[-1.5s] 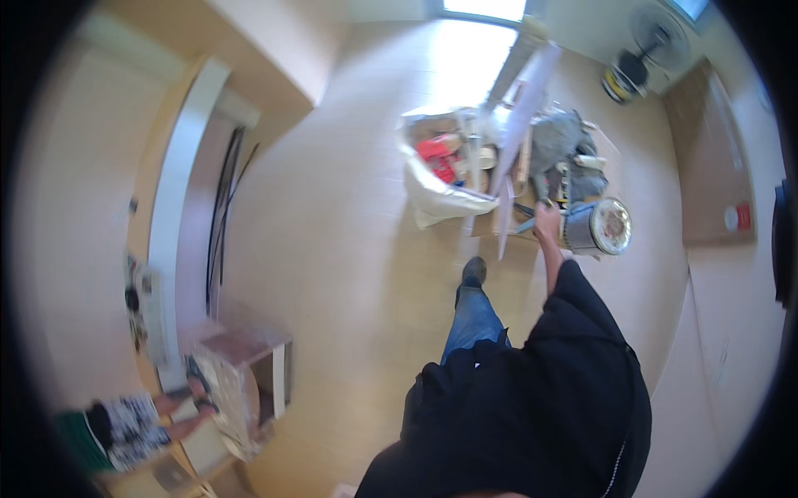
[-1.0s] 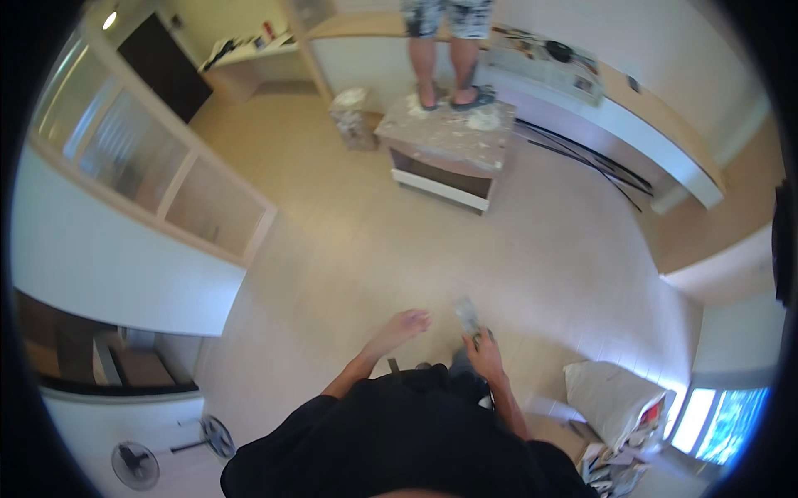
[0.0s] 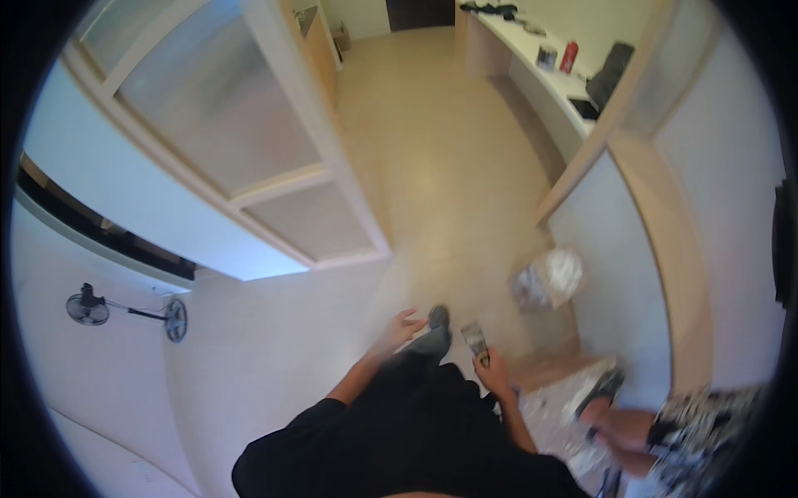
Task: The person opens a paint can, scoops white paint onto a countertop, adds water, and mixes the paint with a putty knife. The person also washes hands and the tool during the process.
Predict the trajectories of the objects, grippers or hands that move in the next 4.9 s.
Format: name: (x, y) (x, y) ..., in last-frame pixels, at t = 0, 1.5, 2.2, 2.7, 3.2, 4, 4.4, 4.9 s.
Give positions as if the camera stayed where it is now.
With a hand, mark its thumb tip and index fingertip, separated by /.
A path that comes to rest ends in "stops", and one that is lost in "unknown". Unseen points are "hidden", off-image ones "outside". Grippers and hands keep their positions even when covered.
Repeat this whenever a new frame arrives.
putty knife with black and yellow handle: (479, 347) (435, 70) (318, 12) (311, 7) (322, 21) (339, 42) stops
green and yellow paint can: hidden (283, 29) (281, 27) (314, 12) (330, 22) (342, 45) stops
green paint can lid with tape label: hidden (276, 21) (271, 29) (313, 22) (335, 33) (355, 54) (356, 52) (361, 51)
left hand: (426, 318)/(416, 311) (284, 31)/(280, 36) (278, 29)/(279, 30) (331, 12)/(322, 20) (348, 21)/(344, 27) (353, 48)/(356, 57) stops
right hand: (474, 359)/(483, 354) (432, 73)/(436, 73) (314, 14)/(313, 16) (311, 6)/(313, 9) (327, 18)/(328, 20) (338, 38)/(342, 43) stops

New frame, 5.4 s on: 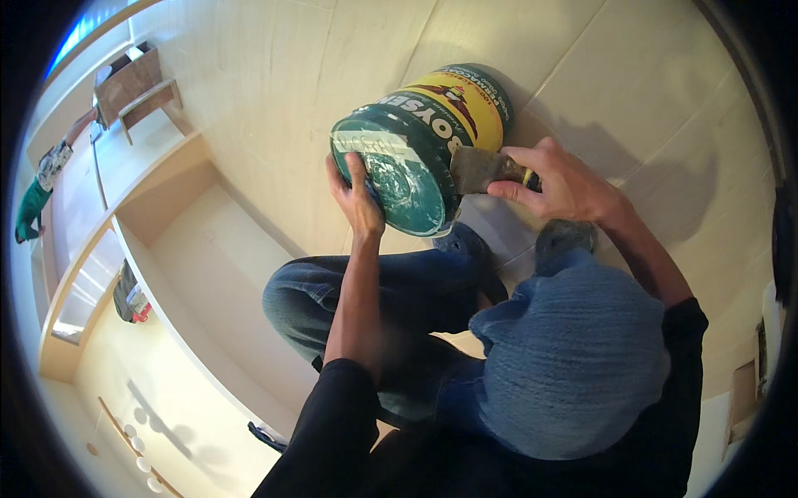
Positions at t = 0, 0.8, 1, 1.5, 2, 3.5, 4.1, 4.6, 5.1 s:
putty knife with black and yellow handle: (501, 172) (517, 186) (517, 174) (521, 145) (536, 171) (546, 151) (523, 165) (521, 155) (535, 139)
green paint can lid with tape label: (389, 178) (395, 164) (408, 163) (423, 153) (416, 146) (397, 141) (400, 149) (408, 151) (408, 147)
left hand: (346, 152)/(352, 145) (366, 145)/(343, 137) (369, 148)/(349, 143) (367, 149)/(359, 147) (325, 136)/(367, 116) (333, 134)/(362, 114) (331, 124)/(366, 111) (339, 142)/(366, 127) (344, 149)/(364, 135)
right hand: (493, 189)/(507, 168) (521, 204)/(549, 198) (523, 197)/(556, 181) (541, 173)/(571, 147) (512, 172)/(531, 138) (495, 146)/(517, 125) (500, 183)/(527, 170) (508, 169)/(541, 161) (503, 151)/(513, 113)

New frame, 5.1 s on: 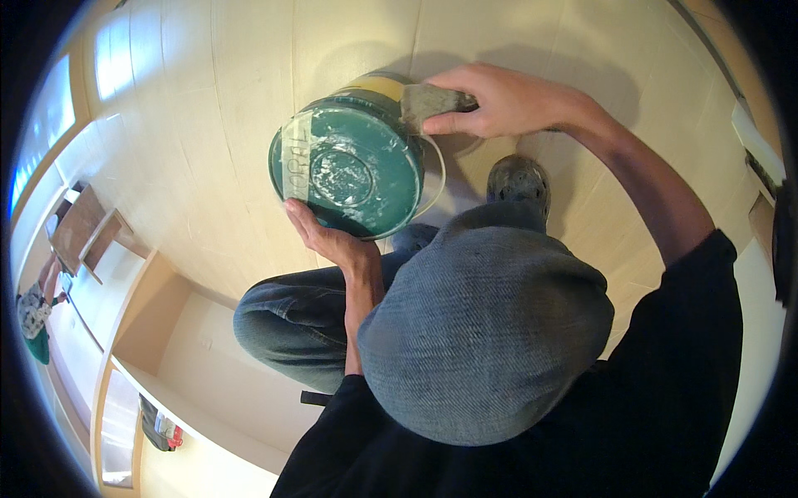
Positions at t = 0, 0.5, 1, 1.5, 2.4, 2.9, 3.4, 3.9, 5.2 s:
putty knife with black and yellow handle: (446, 103) (455, 130) (454, 116) (451, 106) (446, 79) (476, 83) (487, 71) (487, 72) hidden
green and yellow paint can: (357, 152) (359, 154) (367, 152) (363, 149) (366, 135) (378, 141) (364, 168) (369, 165) (379, 151)
green paint can lid with tape label: (344, 173) (348, 174) (358, 167) (347, 175) (349, 172) (374, 217) (357, 246) (372, 239) (368, 145)
left hand: (287, 201)/(302, 181) (298, 185)/(292, 194) (307, 186)/(308, 188) (295, 172)/(298, 170) (336, 172)/(264, 144) (367, 209)/(379, 146) (352, 241)/(362, 208) (360, 243)/(357, 214) (314, 135)/(303, 127)
right hand: (425, 130)/(420, 94) (431, 138)/(456, 117) (433, 133)/(445, 97) (445, 140)/(422, 100) (425, 104)/(428, 60) (464, 94)/(474, 59) (477, 71)/(485, 51) (336, 175)/(323, 172) (345, 126)/(312, 105)

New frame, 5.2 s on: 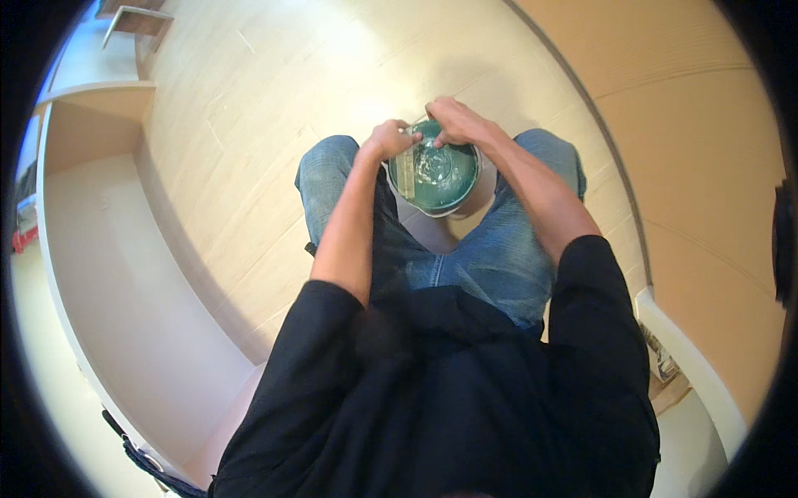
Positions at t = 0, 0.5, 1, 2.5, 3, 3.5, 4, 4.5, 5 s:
green and yellow paint can: (434, 177) (440, 165) (450, 181) (437, 168) (439, 163) (438, 167) (454, 178) (452, 192) (419, 216)
green paint can lid with tape label: (433, 168) (441, 160) (454, 186) (441, 170) (441, 169) (438, 173) (427, 174) (427, 205) (424, 198)
left hand: (417, 134)/(406, 125) (405, 110)/(413, 110) (460, 149)/(468, 148) (468, 141)/(468, 146) (468, 139)/(467, 142) (465, 143)/(466, 145) (464, 147)/(462, 150) (454, 146)/(457, 149) (313, 167)/(321, 169)
right hand: (438, 147)/(434, 121) (441, 144)/(430, 119) (439, 162)/(425, 131) (444, 152)/(426, 127) (442, 151)/(422, 126) (441, 154)/(423, 129) (445, 169)/(425, 152) (446, 177)/(428, 159) (559, 180)/(559, 177)

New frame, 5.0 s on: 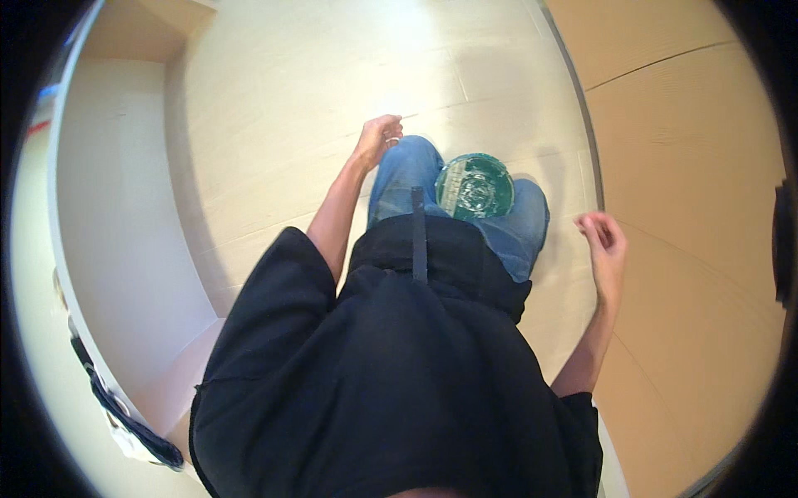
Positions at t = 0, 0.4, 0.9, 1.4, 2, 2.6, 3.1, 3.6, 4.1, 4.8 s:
putty knife with black and yellow handle: hidden hidden (517, 257) (517, 257) (508, 229) (497, 199) (467, 182) (534, 157) (757, 303) hidden
green and yellow paint can: (473, 190) (473, 190) (473, 190) (473, 190) (473, 190) (443, 191) (427, 185) (498, 184) (726, 342) hidden
green paint can lid with tape label: (474, 188) (474, 188) (463, 192) (473, 207) (309, 160) (290, 195) (280, 192) (280, 194) hidden hidden
left hand: (397, 119)/(402, 123) (414, 159)/(410, 150) (426, 167)/(418, 156) (419, 183)/(413, 178) (257, 183)/(246, 177) (257, 225)/(250, 222) (261, 229)/(258, 225) (254, 265)/(245, 253) (681, 286)/(740, 246) unknown
right hand: (581, 223)/(581, 221) (561, 323)/(566, 322) (517, 261)/(519, 260) (512, 229)/(518, 226) (492, 275)/(498, 274) (471, 202)/(476, 201) (449, 185)/(456, 181) (512, 190)/(515, 189) (726, 328)/(729, 314) unknown

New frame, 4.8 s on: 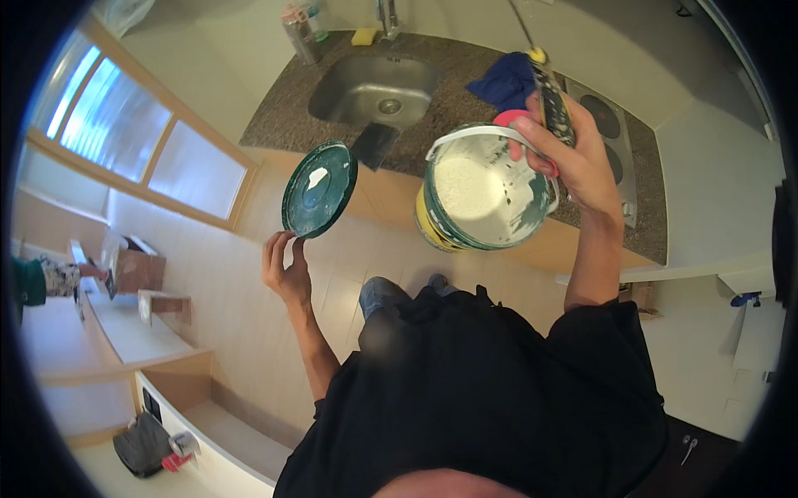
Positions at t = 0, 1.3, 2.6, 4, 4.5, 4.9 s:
putty knife with black and yellow handle: (539, 60) (522, 133) (460, 149) hidden hidden hidden
green and yellow paint can: (480, 193) (381, 200) stops
green paint can lid with tape label: (319, 189) (445, 94) (450, 143) stops
left hand: (297, 242)/(290, 236) (430, 112)/(426, 105) (406, 158)/(409, 142) (276, 204)/(274, 208) (286, 210)/(282, 215) (293, 218)/(290, 221)
right hand: (520, 132)/(527, 127) (508, 138)/(532, 138) (473, 166)/(478, 162) (408, 230)/(409, 220) (399, 237)/(395, 227) (394, 247)/(390, 241)

